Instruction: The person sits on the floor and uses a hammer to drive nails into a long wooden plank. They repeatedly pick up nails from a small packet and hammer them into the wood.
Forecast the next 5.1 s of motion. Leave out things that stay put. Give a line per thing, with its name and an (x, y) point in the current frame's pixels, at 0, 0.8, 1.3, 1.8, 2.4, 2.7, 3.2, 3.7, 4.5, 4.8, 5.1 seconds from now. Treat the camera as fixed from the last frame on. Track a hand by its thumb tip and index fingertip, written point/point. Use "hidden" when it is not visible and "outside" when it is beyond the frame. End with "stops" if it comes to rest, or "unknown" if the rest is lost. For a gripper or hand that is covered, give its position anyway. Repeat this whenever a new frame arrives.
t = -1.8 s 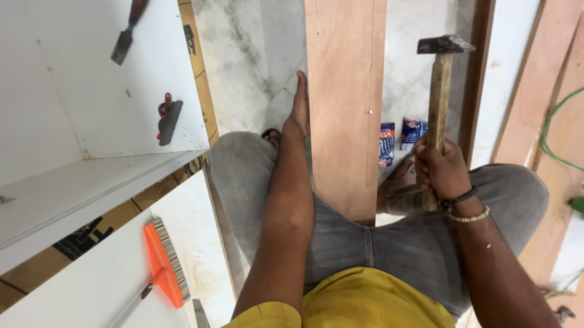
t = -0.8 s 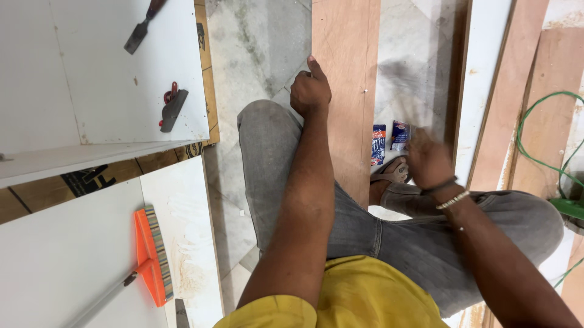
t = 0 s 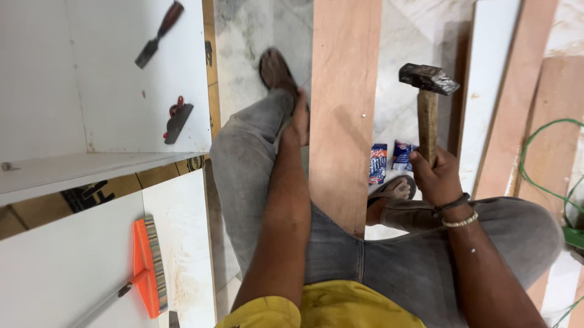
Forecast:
wooden-handled hammer: (427, 123) (391, 145) (378, 145) (424, 111) (509, 89) (532, 118) (578, 137) (583, 150) outside (580, 118) (575, 124)
long plywood plank assembly: (344, 100) (340, 89) (338, 90) (337, 81) (330, 89) (371, 85) stops
blue and orange nail packet: (378, 164) (378, 164) (378, 164) (378, 164) (378, 164) (378, 164) (350, 161) (385, 109) (357, 115) (358, 119) (359, 122)
left hand: (296, 95)/(320, 111) (332, 54)/(314, 69) (329, 55)/(308, 68) (330, 56)/(311, 69) (321, 59)/(289, 54) (428, 159)/(417, 159) (372, 174)/(370, 171) (384, 103)/(383, 89) (356, 106)/(350, 111) stops
right hand: (414, 158)/(419, 170) (395, 167)/(398, 165) (385, 166)/(391, 166) (418, 153)/(416, 154) (475, 125)/(467, 128) (531, 101)/(523, 109) outside/(574, 124) outside/(569, 140) (575, 136)/(552, 134) (568, 131)/(544, 130) (566, 137)/(541, 135)

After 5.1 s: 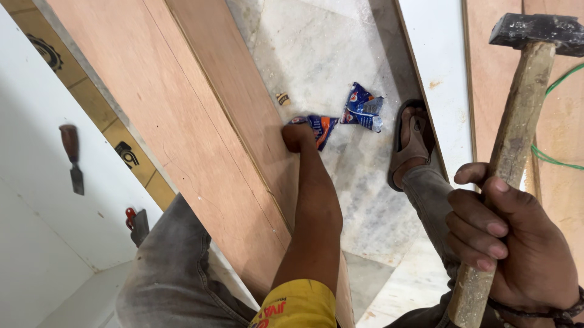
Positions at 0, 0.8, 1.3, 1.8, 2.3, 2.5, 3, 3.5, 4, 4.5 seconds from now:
wooden-handled hammer: (511, 155) (463, 130) (424, 121) (389, 147) (361, 167) (357, 171) (364, 156) (370, 162) (369, 153) (357, 164)
blue and orange nail packet: (319, 129) (297, 156) stops
thin steel nail: hidden (288, 141) (223, 182) (219, 173) (210, 83) (216, 75) hidden hidden hidden hidden
thin steel nail: hidden (259, 210) (184, 260) (178, 262) (178, 263) (178, 263) (178, 263) (213, 258) (205, 230) (169, 123)
thin steel nail: hidden (267, 184) (195, 238) (198, 236) (208, 236) stops
left hand: (304, 122)/(302, 129) (278, 146)/(276, 139) (216, 183)/(212, 174) (200, 163)/(203, 154) (207, 88)/(210, 77) (212, 80)/(216, 70) (219, 157)/(222, 152) (236, 206)/(228, 203) (236, 195)/(232, 195) (216, 96)/(213, 89)
right hand: (501, 182)/(464, 181) (443, 136)/(424, 139) (406, 131)/(398, 136) (374, 162)/(370, 162) (349, 186)/(348, 188) (346, 191)/(344, 192) (351, 175)/(346, 181) (355, 177)/(351, 181) (358, 168)/(352, 167) (346, 184)/(346, 185)

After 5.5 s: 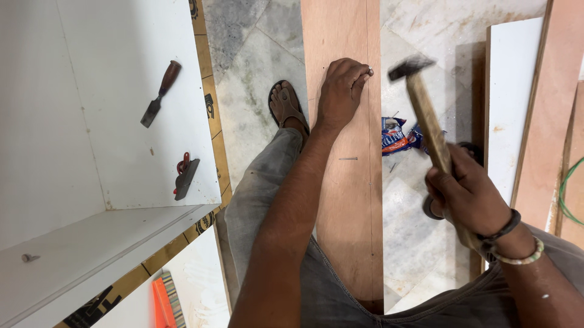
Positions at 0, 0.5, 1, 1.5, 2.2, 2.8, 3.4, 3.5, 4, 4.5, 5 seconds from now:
wooden-handled hammer: (436, 146) (425, 116) (448, 102) (426, 127) (490, 69) (452, 97) (408, 126) (443, 69) (449, 59) (497, 32) (535, 28)
left hand: (366, 75)/(367, 69) (366, 74)/(367, 69) (367, 77)/(367, 72) (368, 81)/(369, 76) (390, 118)/(343, 78) (395, 119)/(348, 77) (389, 149)/(347, 81) (389, 148)/(347, 80) (392, 148)/(350, 80) stops
right hand: (430, 169)/(421, 152) (419, 146)/(422, 133) (428, 140)/(429, 123) (416, 160)/(413, 147) (444, 130)/(441, 116) (418, 117)/(417, 119) (409, 131)/(405, 133) (437, 124)/(430, 123) (457, 129)/(448, 123) (476, 105)/(464, 101) (487, 105)/(473, 107)

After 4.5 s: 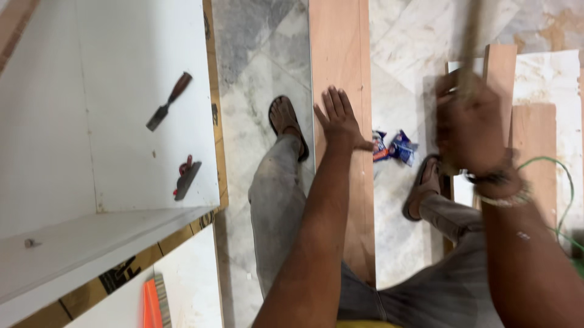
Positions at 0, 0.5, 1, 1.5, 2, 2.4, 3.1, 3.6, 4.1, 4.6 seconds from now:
wooden-handled hammer: (468, 59) (495, 57) (534, 66) (576, 105) outside outside (399, 148) (447, 156) (484, 149) (387, 130)
long plywood plank assembly: (343, 123) (343, 123) (343, 123) (343, 123) (357, 97) (350, 104) (331, 120) (331, 146) (317, 131) (355, 152)
left hand: (376, 153)/(339, 95) (377, 152)/(340, 95) (377, 153)/(340, 94) (382, 154)/(349, 92) (365, 106)/(321, 82) (313, 70)/(326, 81) (305, 93)/(330, 103) (292, 97)/(311, 109) (280, 103)/(297, 120) (334, 113)/(322, 112)
right hand: (453, 113)/(444, 110) (462, 114)/(451, 115) (466, 126)/(459, 124) (472, 132)/(467, 126) (483, 139)/(480, 133) (513, 127)/(502, 129) (398, 164)/(401, 160) (431, 184)/(425, 177) (461, 168)/(455, 169) (378, 145)/(378, 150)

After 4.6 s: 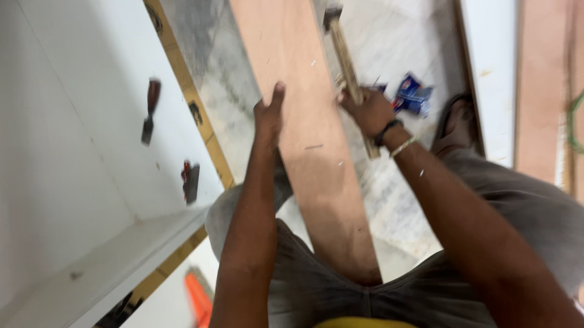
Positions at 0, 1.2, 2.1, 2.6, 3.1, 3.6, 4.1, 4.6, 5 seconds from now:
wooden-handled hammer: (350, 77) (422, 75) outside outside outside outside (556, 1) outside outside
long plywood plank assembly: (306, 118) (310, 115) outside stops
torn blue nail packet: (412, 95) hidden (427, 62) (459, 74) (496, 87) outside stops
left hand: (281, 82)/(281, 81) (328, 176)/(303, 165) (439, 95)/(438, 96) (428, 119)/(427, 119) (449, 107)/(450, 107) (396, 42)/(395, 42) (394, 50)/(385, 53) (388, 45)/(393, 44) (384, 60)/(383, 65)
right hand: (342, 99)/(350, 102) (408, 85)/(404, 94) outside/(560, 5) (570, 105)/(549, 100) outside outside (531, 3)/outside outside outside

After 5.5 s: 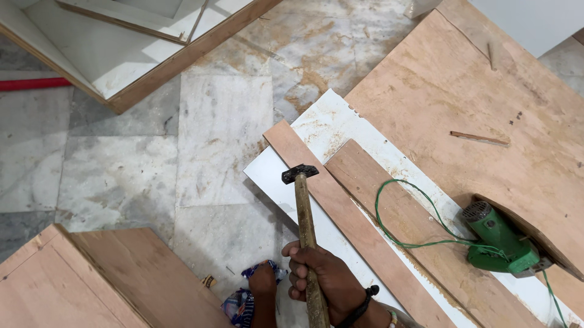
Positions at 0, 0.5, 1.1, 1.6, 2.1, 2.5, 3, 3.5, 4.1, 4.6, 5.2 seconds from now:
wooden-handled hammer: (308, 244) (307, 245) (286, 255) (253, 291) (245, 278) (249, 309) outside outside outside outside outside
long plywood plank assembly: (91, 287) (91, 287) (91, 287) outside outside outside stops
torn blue nail packet: (264, 272) (273, 239) stops
left hand: (270, 265)/(269, 269) (260, 258)/(262, 257) outside outside outside outside outside outside outside outside outside
right hand: (294, 250)/(288, 253) (296, 248)/(287, 251) (272, 274)/(270, 276) (251, 309)/(257, 309) (241, 300)/(252, 301) outside/(248, 326) outside outside outside outside outside

